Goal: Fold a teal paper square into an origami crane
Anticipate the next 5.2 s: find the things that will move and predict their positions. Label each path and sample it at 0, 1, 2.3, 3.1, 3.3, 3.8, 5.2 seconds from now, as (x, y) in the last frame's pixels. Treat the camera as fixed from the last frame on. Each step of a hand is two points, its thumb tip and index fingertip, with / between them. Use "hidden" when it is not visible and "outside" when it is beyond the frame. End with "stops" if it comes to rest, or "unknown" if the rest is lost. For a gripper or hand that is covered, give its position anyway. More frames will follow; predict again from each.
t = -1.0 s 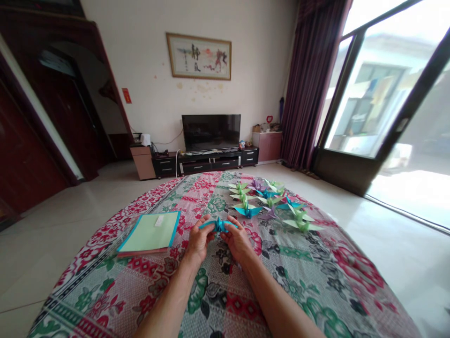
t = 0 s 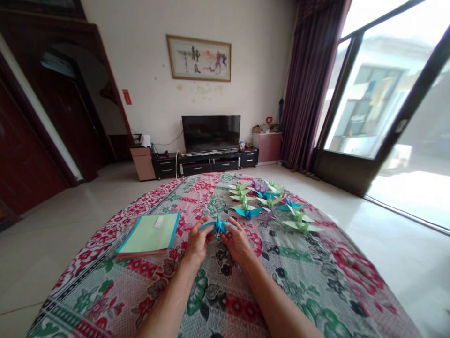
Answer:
right hand: (226, 224)/(230, 218) (227, 224)/(231, 218) (226, 223)/(227, 219) (225, 224)/(226, 227) stops

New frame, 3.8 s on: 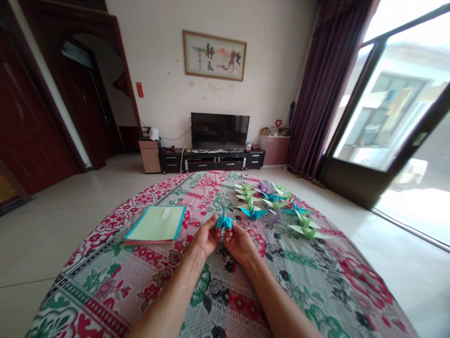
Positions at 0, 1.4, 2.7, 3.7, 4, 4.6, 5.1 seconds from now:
left hand: (217, 217)/(216, 219) (216, 220)/(215, 216) (210, 217)/(212, 218) (218, 217)/(208, 209) (211, 213)/(206, 209) (222, 218)/(224, 217) (220, 218)/(222, 219)
right hand: (231, 221)/(232, 227) (234, 222)/(233, 226) (225, 226)/(224, 235) (229, 222)/(227, 219) (231, 221)/(229, 223) stops

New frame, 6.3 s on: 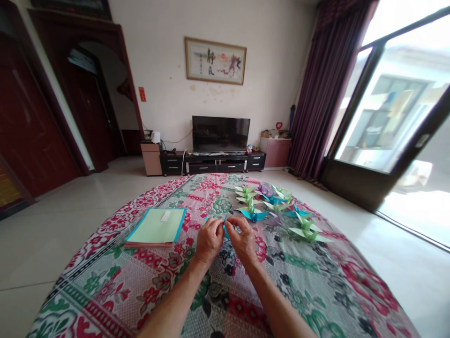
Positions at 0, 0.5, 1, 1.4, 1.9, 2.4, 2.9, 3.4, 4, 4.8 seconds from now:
teal origami crane: (224, 228) (224, 230) (223, 228) (218, 225) (218, 224) (215, 220) stops

